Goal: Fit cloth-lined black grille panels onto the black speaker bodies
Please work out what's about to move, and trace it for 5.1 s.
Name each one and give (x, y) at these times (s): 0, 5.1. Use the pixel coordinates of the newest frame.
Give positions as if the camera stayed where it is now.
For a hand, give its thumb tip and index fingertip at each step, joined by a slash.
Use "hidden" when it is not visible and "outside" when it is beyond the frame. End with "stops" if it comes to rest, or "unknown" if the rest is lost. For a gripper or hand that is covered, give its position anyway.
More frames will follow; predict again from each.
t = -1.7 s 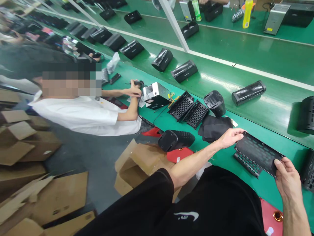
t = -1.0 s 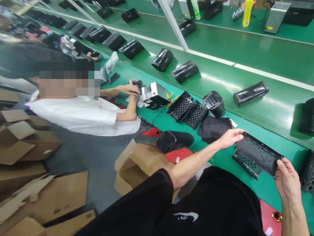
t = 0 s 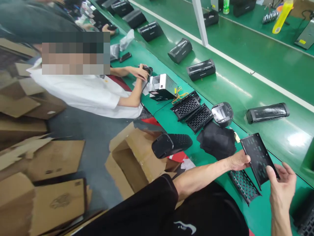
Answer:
left hand: (248, 160)/(263, 158) (261, 159)/(274, 154)

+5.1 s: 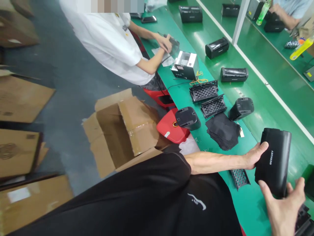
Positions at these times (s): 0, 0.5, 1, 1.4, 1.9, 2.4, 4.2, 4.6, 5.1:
black grille panel: hidden hidden hidden hidden hidden (252, 181) (252, 182) (256, 176) hidden
black speaker body: (273, 161) (284, 178) (284, 177) (290, 175) (263, 181) (251, 180) (255, 181) (254, 176) (275, 148)
left hand: (269, 145)/(273, 148) (279, 155)/(294, 139) (277, 157)/(282, 142) (259, 154)/(263, 167) (260, 168)/(264, 155) (256, 163)/(251, 155) (255, 161)/(255, 151) (254, 158)/(251, 146) (239, 136)/(238, 134)

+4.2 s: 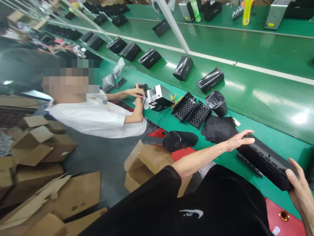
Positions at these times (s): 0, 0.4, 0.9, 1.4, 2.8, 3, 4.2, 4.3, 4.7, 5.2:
black grille panel: (265, 164) (269, 154) hidden hidden hidden hidden hidden hidden hidden hidden
black speaker body: (267, 161) (267, 155) (276, 115) hidden hidden hidden hidden hidden hidden hidden
black grille panel: (249, 166) (249, 166) (249, 166) (249, 166) (249, 166) (248, 159) (256, 160) stops
black cloth sheet: hidden hidden hidden hidden (270, 157) (264, 164) (255, 162) (255, 162) (256, 161) (258, 158)
left hand: (254, 143)/(255, 131) (255, 140)/(252, 128) (235, 125)/(235, 123) (215, 134)/(216, 132) (233, 139)/(229, 129) (249, 167)/(253, 152) (245, 155)/(242, 148) (246, 158)/(249, 144) (246, 147)/(249, 146) (250, 150)/(249, 146)
right hand: (286, 172)/(290, 160) (283, 166)/(280, 160) (297, 125)/(294, 118) (238, 129)/(239, 132) (274, 150)/(275, 153) (265, 154)/(263, 158) (265, 164)/(274, 168) (264, 164)/(272, 166) (269, 161)/(272, 164) (272, 163)/(275, 163)

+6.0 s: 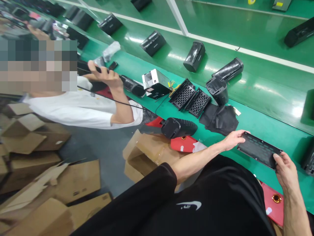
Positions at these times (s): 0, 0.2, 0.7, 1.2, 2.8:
black cloth sheet: (260, 150) (260, 150) (260, 149) (260, 148) (260, 143)
left hand: (247, 143)/(251, 134) (248, 139)/(251, 134) (249, 138)/(251, 133) (247, 140)/(251, 131) (244, 138)/(250, 128)

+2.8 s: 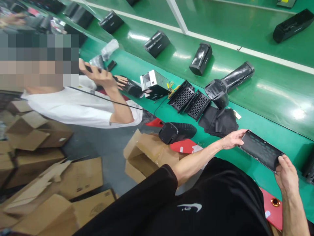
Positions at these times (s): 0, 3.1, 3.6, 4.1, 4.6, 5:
black speaker body: hidden hidden (276, 121) (297, 144) (297, 142) (297, 148)

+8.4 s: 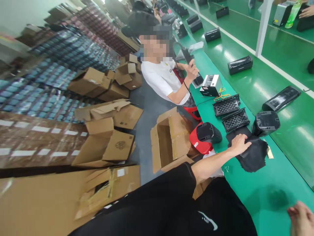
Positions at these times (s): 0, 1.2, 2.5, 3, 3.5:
black grille panel: (235, 121) (268, 192) (313, 202) stops
black grille panel: hidden (269, 195) outside outside outside
black grille panel: hidden (275, 201) (271, 212) (251, 203) (251, 203)
black cloth sheet: hidden hidden hidden (244, 143) (262, 190)
left hand: (251, 144)/(247, 139) (254, 197)/(255, 204) (244, 205)/(244, 210) (236, 144)/(236, 144) (261, 181)/(265, 177)
right hand: (295, 203)/(301, 204) (287, 197)/(290, 194) outside (240, 151)/(243, 151) (281, 197)/(284, 199)

